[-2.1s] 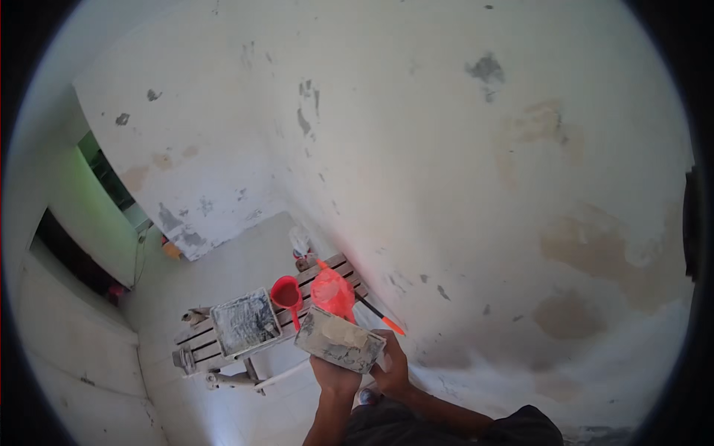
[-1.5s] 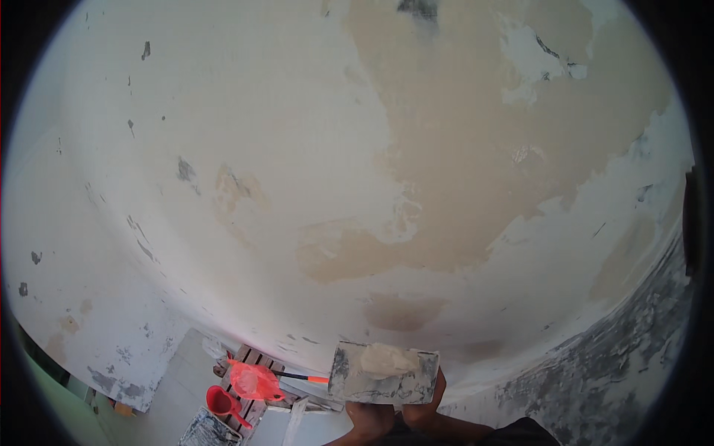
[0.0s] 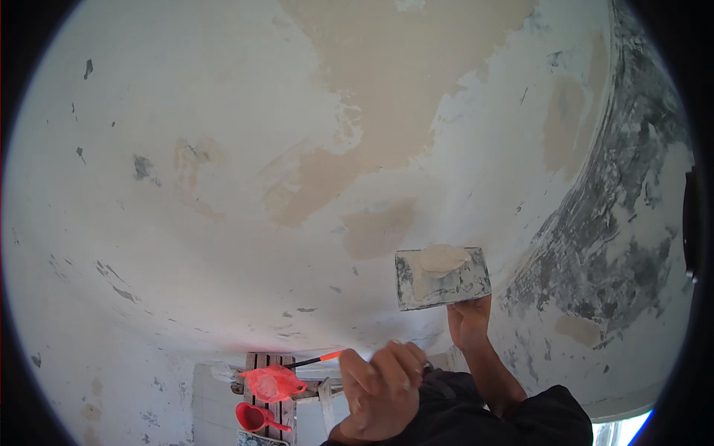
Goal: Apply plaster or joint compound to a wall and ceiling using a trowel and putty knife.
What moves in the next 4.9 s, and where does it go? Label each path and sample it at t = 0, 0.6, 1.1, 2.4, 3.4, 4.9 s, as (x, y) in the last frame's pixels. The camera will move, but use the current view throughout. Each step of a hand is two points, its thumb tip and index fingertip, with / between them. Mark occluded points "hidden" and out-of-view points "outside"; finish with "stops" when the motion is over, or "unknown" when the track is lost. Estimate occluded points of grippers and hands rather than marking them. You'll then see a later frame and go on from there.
rectangular plastering trowel: (442, 278) (380, 277) (376, 265) (381, 276) (380, 227) (354, 305)
left hand: (362, 422)/(374, 384) (374, 303)/(354, 285) (365, 286)/(353, 273) (372, 295)/(357, 285) (363, 254)/(347, 238) (345, 319)/(317, 306)
right hand: (451, 301)/(462, 262) (391, 293)/(396, 262) (388, 279)/(391, 257) (396, 287)/(396, 268) (401, 243)/(405, 214) (365, 314)/(374, 286)

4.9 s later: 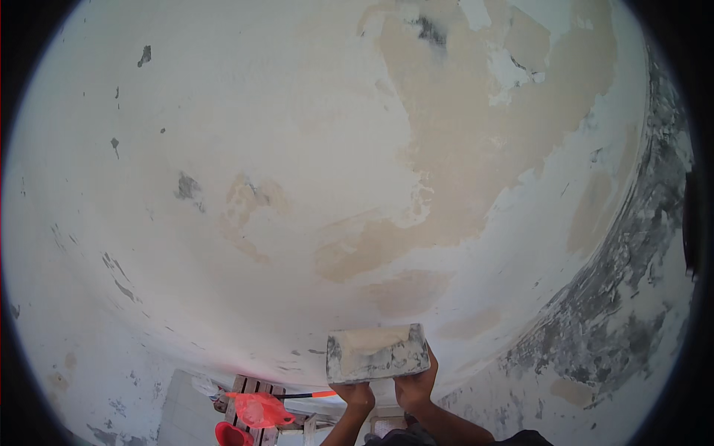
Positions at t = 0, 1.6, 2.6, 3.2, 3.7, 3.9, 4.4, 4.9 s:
rectangular plastering trowel: (377, 353) (240, 288) (227, 334) (241, 269) (199, 322) (242, 326) (281, 309) (268, 299)
left hand: (364, 365)/(339, 348) (217, 294)/(233, 280) (209, 345)/(212, 321) (213, 272)/(236, 263) (204, 343)/(192, 312) (227, 341)/(223, 322) (267, 324)/(265, 305) (245, 313)/(249, 292)
right hand: (389, 364)/(401, 339) (371, 397)/(367, 393) (385, 391)/(380, 390) (395, 393)/(391, 392) (394, 390)/(389, 389) (396, 392)/(392, 391) (401, 386)/(399, 384) (399, 388)/(396, 387)

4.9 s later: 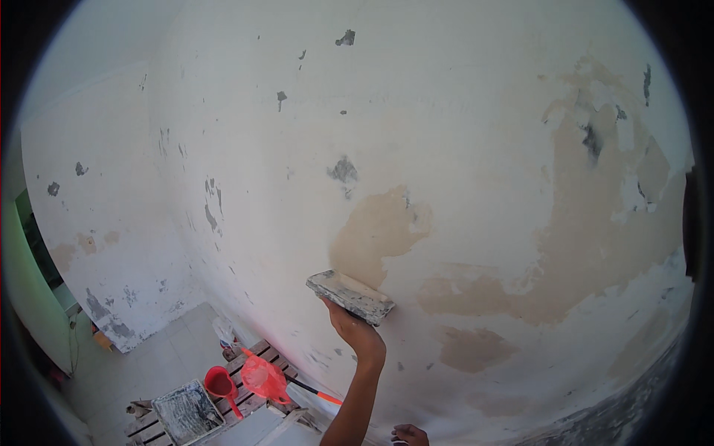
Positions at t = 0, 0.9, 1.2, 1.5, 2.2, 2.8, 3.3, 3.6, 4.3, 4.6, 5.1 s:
rectangular plastering trowel: (350, 298) (419, 358) (480, 394) (529, 379) (652, 215) (521, 99) (679, 236) (638, 181) (684, 196) (624, 164) (658, 181)
left hand: (325, 299)/(335, 284) (418, 374)/(408, 361) (468, 396)/(468, 378) (495, 393)/(500, 372) (458, 420)/(473, 409) (460, 425)/(474, 420) (427, 418)/(437, 418) (425, 423)/(433, 422) (408, 418)/(417, 420) stops
right hand: (398, 430)/(395, 427) (418, 411)/(419, 393) (465, 411)/(483, 390) (528, 403)/(551, 372) (674, 207)/(663, 212) (532, 83)/(551, 100) unknown

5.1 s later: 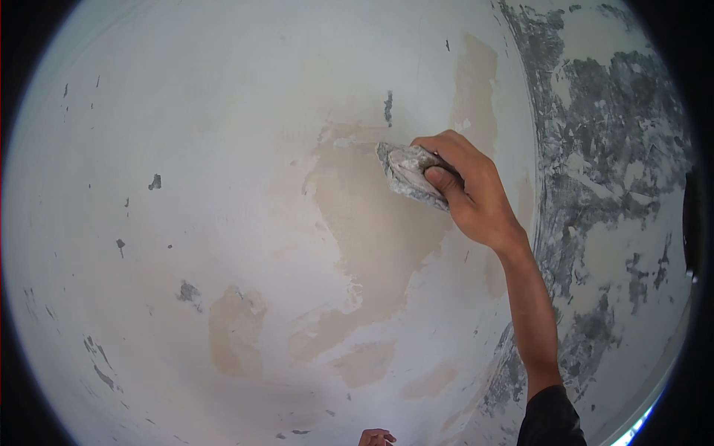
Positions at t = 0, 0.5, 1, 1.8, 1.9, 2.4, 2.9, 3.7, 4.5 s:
rectangular plastering trowel: (415, 175) (413, 278) (417, 221) (382, 245) (382, 296) (352, 161) (337, 124) (322, 123) (471, 76)
left hand: (379, 436)/(388, 434) (384, 437)/(391, 435) (394, 435)/(400, 432) stops
right hand: (431, 172)/(420, 151) (432, 271)/(415, 259) (429, 229)/(422, 210) (396, 249)/(383, 235) (398, 288)/(384, 275) (369, 156)/(355, 139) (355, 118)/(342, 100) (335, 110)/(316, 98) (485, 72)/(468, 54)

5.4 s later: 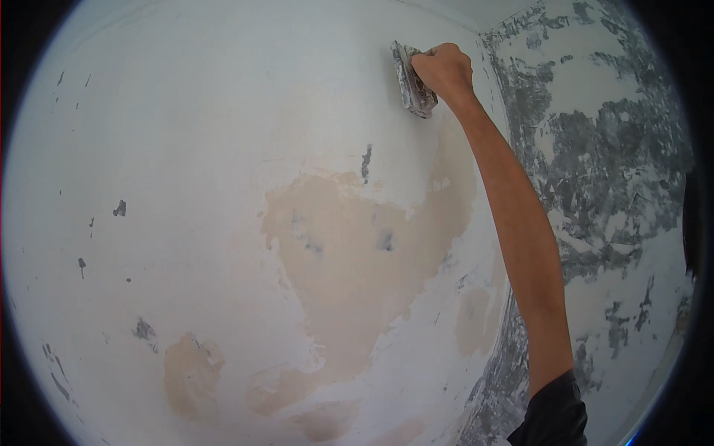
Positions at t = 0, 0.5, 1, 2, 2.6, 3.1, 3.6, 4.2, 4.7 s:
rectangular plastering trowel: (413, 80) (393, 116) (358, 155) (399, 63) (458, 93) (392, 66) (410, 29) (393, 23) (417, 36)
left hand: outside outside outside outside outside outside outside outside/(377, 445) outside
right hand: (419, 64)/(425, 70) (403, 92)/(414, 100) (371, 133)/(384, 141) (407, 56)/(401, 48) (473, 79)/(455, 72) (400, 52)/(416, 58) (420, 14)/(433, 26) (404, 8)/(412, 18) (416, 21)/(415, 16)

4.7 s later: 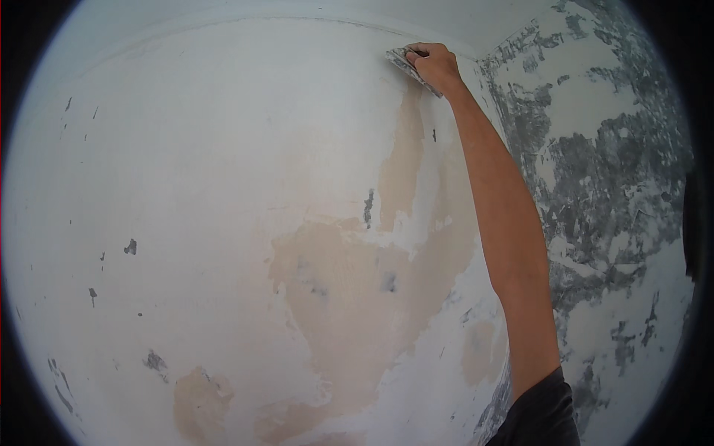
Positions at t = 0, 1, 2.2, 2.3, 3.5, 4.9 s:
rectangular plastering trowel: (413, 70) (409, 74) (404, 71) (404, 71) (369, 215) (312, 343)
right hand: (411, 55)/(409, 49) (408, 58)/(419, 59) (404, 56)/(401, 49) (403, 59)/(399, 51) (382, 210)/(374, 191) (316, 341)/(307, 319)

